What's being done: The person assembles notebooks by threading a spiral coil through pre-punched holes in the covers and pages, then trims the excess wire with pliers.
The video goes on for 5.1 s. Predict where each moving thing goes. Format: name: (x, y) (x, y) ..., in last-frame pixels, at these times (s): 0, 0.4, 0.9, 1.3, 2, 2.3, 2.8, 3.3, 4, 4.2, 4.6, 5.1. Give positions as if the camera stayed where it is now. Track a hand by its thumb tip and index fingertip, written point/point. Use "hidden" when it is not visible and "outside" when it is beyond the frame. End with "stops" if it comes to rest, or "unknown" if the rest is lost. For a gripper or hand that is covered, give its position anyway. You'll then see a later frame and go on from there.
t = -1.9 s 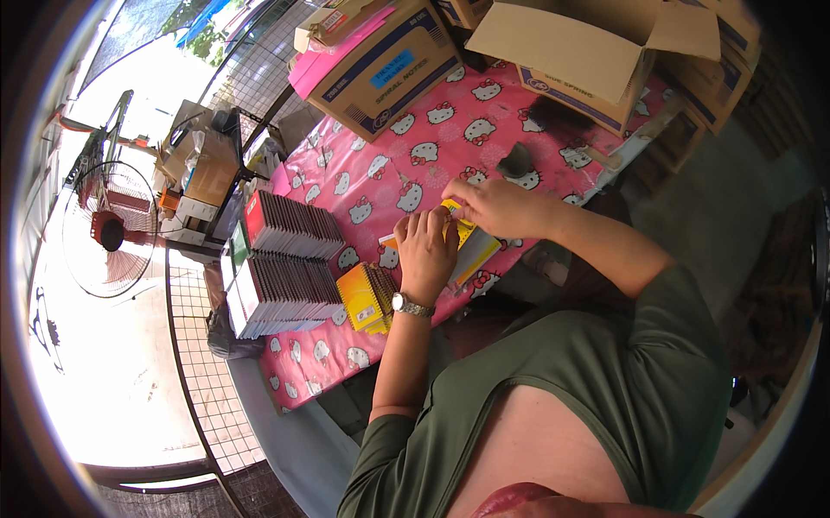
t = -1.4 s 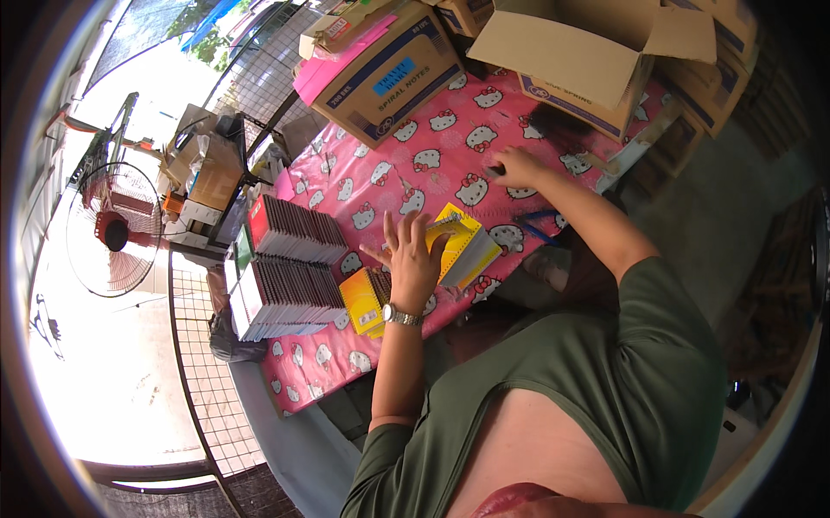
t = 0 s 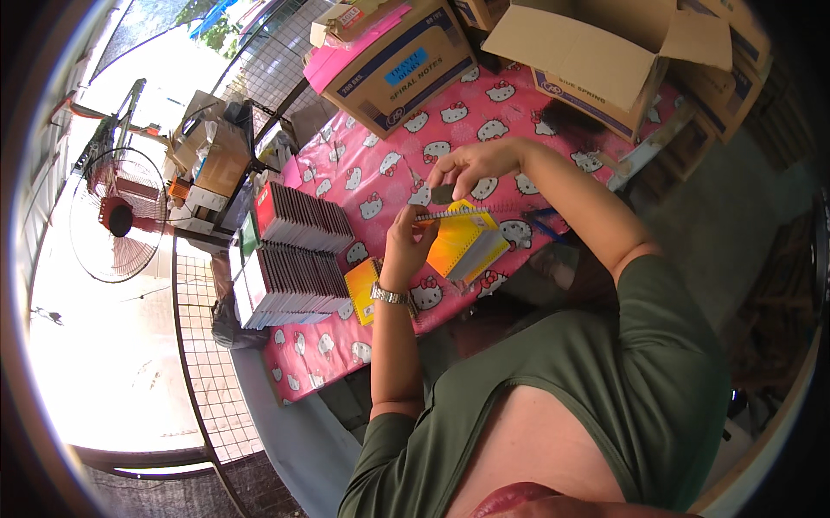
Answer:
dark rubber pad: (442, 194) (523, 175) (523, 175) (523, 175) (523, 175) (523, 175) (523, 175) (523, 175) (524, 177) (519, 183) (482, 194) (469, 188)
blue-handled pliers: (542, 220) (542, 220) (470, 232) (457, 241) (535, 222) stops
yellow notebook: (447, 219) (457, 208) (458, 198) (457, 200) (363, 290) stops
yellow notebook: (453, 245) (453, 245) (453, 245) (453, 245) (453, 245) (453, 224) (442, 224) (434, 223) (449, 221) stops
spiral wire coil: (460, 212) (452, 196) (446, 191) (448, 195) (378, 284) (378, 284) hidden hidden hidden hidden hidden hidden
spiral wire coil: hidden hidden hidden hidden hidden hidden (495, 171) (476, 204) (480, 216) (476, 223) stops
left hand: (436, 223)/(426, 213) (429, 219)/(424, 212) (430, 221)/(430, 221) (432, 232)/(428, 224) (355, 309)/(347, 308) (467, 249)/(459, 236) (448, 236)/(448, 223) (451, 218)/(444, 210) (460, 226)/(457, 217) (450, 225)/(441, 216) (465, 231)/(452, 222) (432, 231)/(425, 216)
right hand: (458, 202)/(435, 197) (516, 188)/(514, 156) (486, 250)/(477, 212) (473, 257)/(461, 230) (546, 176)/(548, 165) (569, 136)/(570, 130) (500, 176)/(484, 160) (482, 209)/(466, 201) (517, 178)/(504, 172) (532, 192)/(519, 183) (494, 192)/(477, 199) (489, 189)/(463, 193)

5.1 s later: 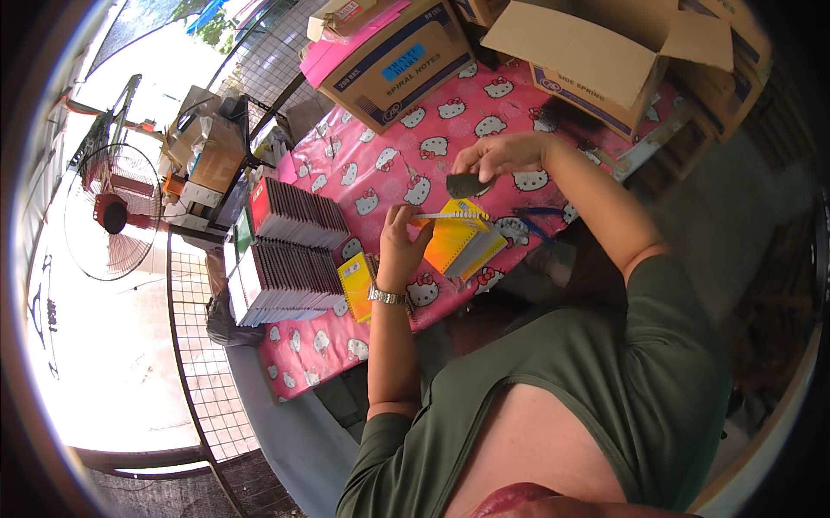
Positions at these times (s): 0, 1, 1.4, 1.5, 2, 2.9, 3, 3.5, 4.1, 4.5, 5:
dark rubber pad: (467, 184) (459, 192) (527, 159) stops
blue-handled pliers: (532, 218) (532, 218) (527, 215) (532, 225) (539, 236) (548, 255) (547, 255) (464, 243) (456, 243) (537, 211) (537, 211)
yellow notebook: (444, 220) (442, 217) (442, 199) (443, 195) (448, 194) (454, 194) (453, 195) (457, 201) (430, 208) (361, 288) (360, 282)
yellow notebook: (450, 242) (450, 242) (450, 242) (450, 242) (450, 242) (450, 242) (450, 242) (450, 242) (450, 242) (450, 242) (451, 222)
spiral wire coil: (469, 216) (450, 212) (434, 190) (433, 184) (435, 183) (444, 185) (444, 186) (449, 194) (433, 201) (403, 238) (373, 276)
left hand: (429, 227)/(422, 212) (432, 221)/(422, 211) (417, 215)/(416, 210) (419, 213)/(418, 210) (418, 213)/(425, 216) (429, 216)/(428, 211) (430, 217)/(428, 214) (436, 235)/(431, 221) (408, 243)/(404, 230) (350, 261)/(349, 251) (480, 244)/(472, 230)
right hand: (487, 185)/(461, 188) (477, 189)/(466, 187) (536, 220)/(536, 191) (540, 233)/(538, 207) (506, 231)/(499, 214) (546, 293)/(542, 282) (544, 297)/(539, 285) (477, 261)/(468, 229) (476, 249)/(467, 236) (535, 189)/(540, 192) (574, 134)/(575, 127)

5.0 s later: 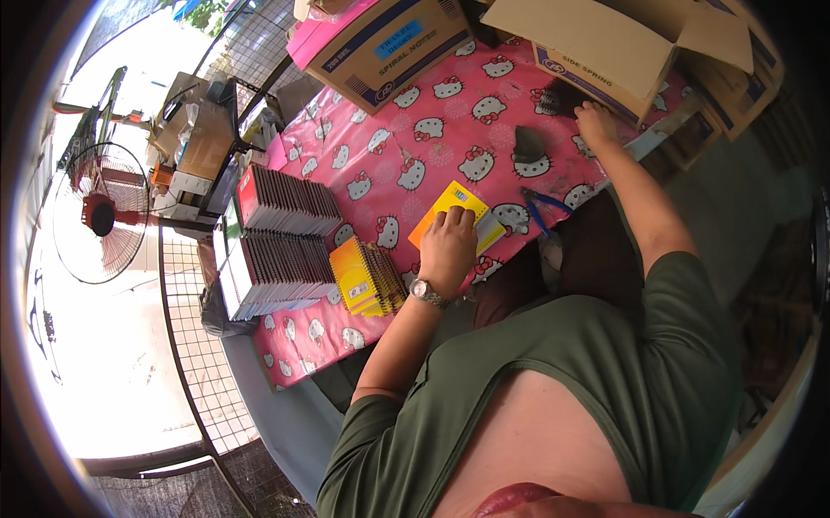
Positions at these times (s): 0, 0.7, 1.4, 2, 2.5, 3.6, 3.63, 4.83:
dark rubber pad: (529, 144) (529, 144) (529, 144) (474, 155) (471, 172) (498, 139) (510, 141) (530, 141)
yellow notebook: (449, 212) (420, 203) (430, 209) (433, 205) (440, 207) (448, 199) (450, 196) (451, 182)
spiral wire coil: hidden (487, 166) (485, 194) (482, 197) (473, 199) (450, 191) (451, 188) (440, 167)
left hand: (478, 233)/(471, 219) (443, 195)/(439, 187) (458, 208)/(451, 193) (445, 207)/(434, 199) (441, 212)/(423, 200) (437, 202)/(422, 195) (436, 202)/(421, 195) (421, 202)/(415, 199)
right hand: (579, 119)/(580, 112) (484, 171)/(473, 162) (482, 196)/(466, 179) (495, 163)/(477, 156) (482, 180)/(455, 179) (503, 150)/(503, 141) (514, 147)/(513, 136) (534, 224)/(539, 195)

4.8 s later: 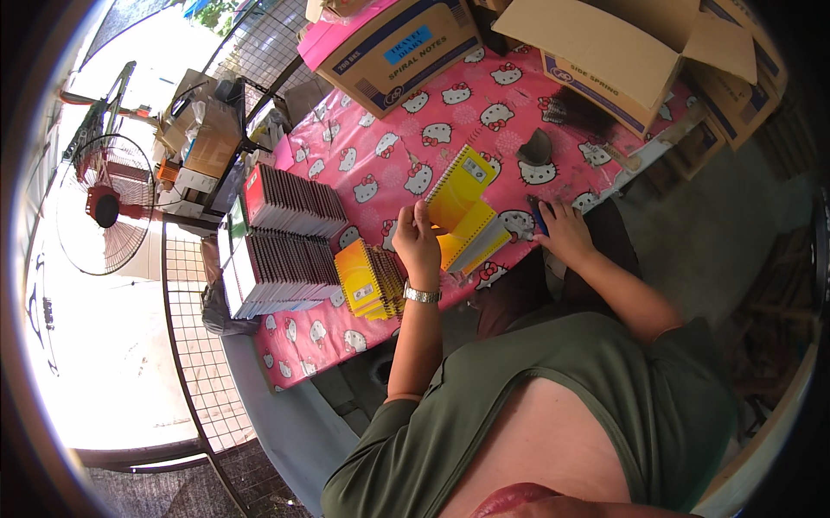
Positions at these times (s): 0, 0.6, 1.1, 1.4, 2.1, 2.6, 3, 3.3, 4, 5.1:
dark rubber pad: (536, 148) (536, 148) (536, 148) (536, 148) (536, 148) (536, 148) (536, 148) (536, 148) (521, 153) (483, 191)
blue-handled pliers: (538, 218) (468, 238) (524, 196) (548, 223) stops
yellow notebook: (459, 186) (464, 187) (357, 238) (354, 273) stops
yellow notebook: (463, 233) (463, 233) (463, 233) (463, 233) (464, 217) (437, 218) (441, 224) (442, 223) (446, 224) (451, 214)
spiral wire coil: (449, 171) (452, 180) (380, 234) (369, 267) (372, 269) hidden hidden hidden hidden hidden
spiral wire coil: hidden hidden hidden hidden hidden (482, 188) (476, 211) (476, 210) (483, 222) (471, 210)
left hand: (429, 205)/(422, 202) (434, 219)/(429, 210) (346, 272)/(341, 265) (345, 298)/(337, 299) (470, 237)/(470, 222) (456, 215)/(451, 203) (462, 216)/(457, 209) (463, 212)/(456, 197) (454, 219)/(448, 211) (439, 216)/(430, 204)
right hand: (539, 231)/(544, 203) (480, 254)/(463, 215) (526, 211)/(525, 181) (544, 194)/(544, 175) (582, 110)/(581, 105) (489, 191)/(466, 185) (472, 201)/(470, 200) (478, 211)/(466, 194) (518, 162)/(520, 149) (477, 198)/(459, 197)

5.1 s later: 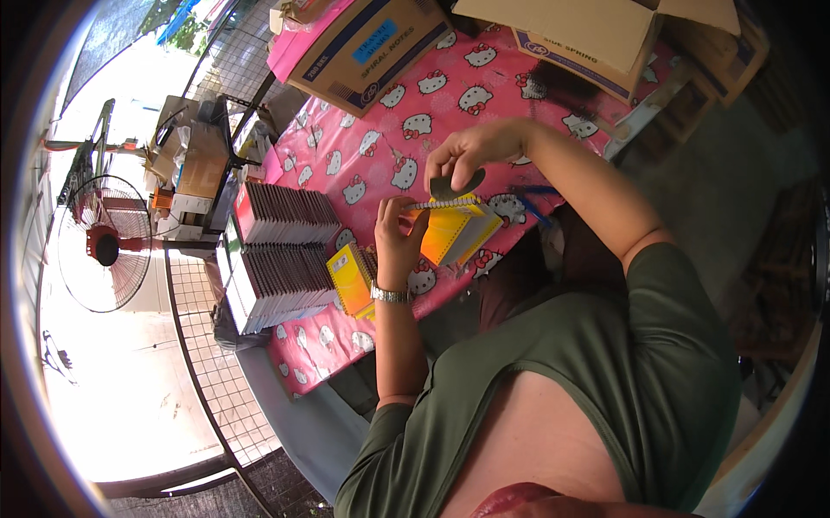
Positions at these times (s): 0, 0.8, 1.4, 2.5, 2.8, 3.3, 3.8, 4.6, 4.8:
dark rubber pad: (454, 185) (502, 140) stops
blue-handled pliers: (530, 198) (530, 198) (447, 233) (529, 199) stops
yellow notebook: (434, 210) (437, 193) (441, 186) (352, 281) stops
yellow notebook: (442, 234) (442, 234) (442, 234) (448, 211) (445, 211) (418, 214) stops
spiral wire coil: (455, 202) (429, 183) (432, 179) (367, 275) hidden hidden hidden hidden hidden
spiral wire coil: hidden hidden hidden hidden hidden (468, 146) (433, 147) (464, 183) (461, 193)
left hand: (424, 213)/(413, 202) (406, 211)/(404, 204) (420, 220)/(414, 213) (461, 229)/(449, 215) (461, 229)/(453, 214) (433, 208)/(430, 197) (440, 205)/(434, 198) stops
right hand: (455, 190)/(439, 191) (502, 159)/(511, 119) (469, 251)/(448, 214) (533, 115)/(539, 106) (526, 116)/(525, 105) (483, 150)/(474, 138) (440, 148)/(437, 143) (458, 191)/(450, 187) (453, 192)/(451, 191)

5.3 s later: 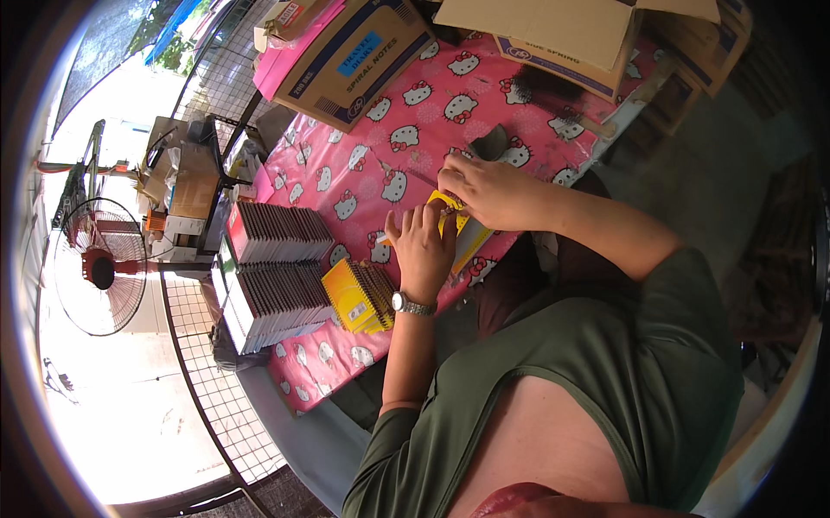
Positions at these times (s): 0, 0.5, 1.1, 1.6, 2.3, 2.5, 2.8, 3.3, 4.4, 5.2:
dark rubber pad: (490, 144) (474, 150) (450, 195) (429, 193) (498, 137) (506, 133) stops
blue-handled pliers: (520, 203) (520, 203) (520, 203) (520, 203) (520, 203) (510, 208) (465, 231) (407, 244) (506, 194) (506, 194)
yellow notebook: (419, 227) (417, 231) (428, 227) (430, 223) (428, 207) (426, 203) (429, 206) (432, 196) (345, 293) (345, 293)
yellow notebook: (456, 231) (456, 231) (456, 231) (456, 231) (456, 231) (456, 231) (456, 231) (456, 231) (456, 231) (422, 227)
spiral wire coil: (453, 210) (450, 219) (452, 214) (441, 214) (415, 199) (417, 197) (418, 197) (420, 195) (360, 287) (360, 287)
spiral wire coil: (423, 177) (423, 177) (423, 177) (423, 177) (423, 177) (423, 177) (423, 177) (423, 177) (423, 177) (465, 176)
left hand: (449, 218)/(437, 203) (433, 227)/(424, 215) (417, 231)/(406, 221) (415, 230)/(405, 221) (399, 226)/(397, 222) (399, 227)/(397, 221) (402, 227)/(399, 222) (406, 239)/(402, 228) (346, 319)/(336, 319) (428, 232)/(427, 220)
right hand: (450, 201)/(450, 185) (467, 162)/(477, 144) (451, 202)/(431, 201) (441, 208)/(428, 197) (500, 150)/(499, 116) (525, 220)/(519, 191) (491, 241)/(478, 204) (447, 256)/(421, 236) (445, 163)/(445, 155) (470, 181)/(456, 177)

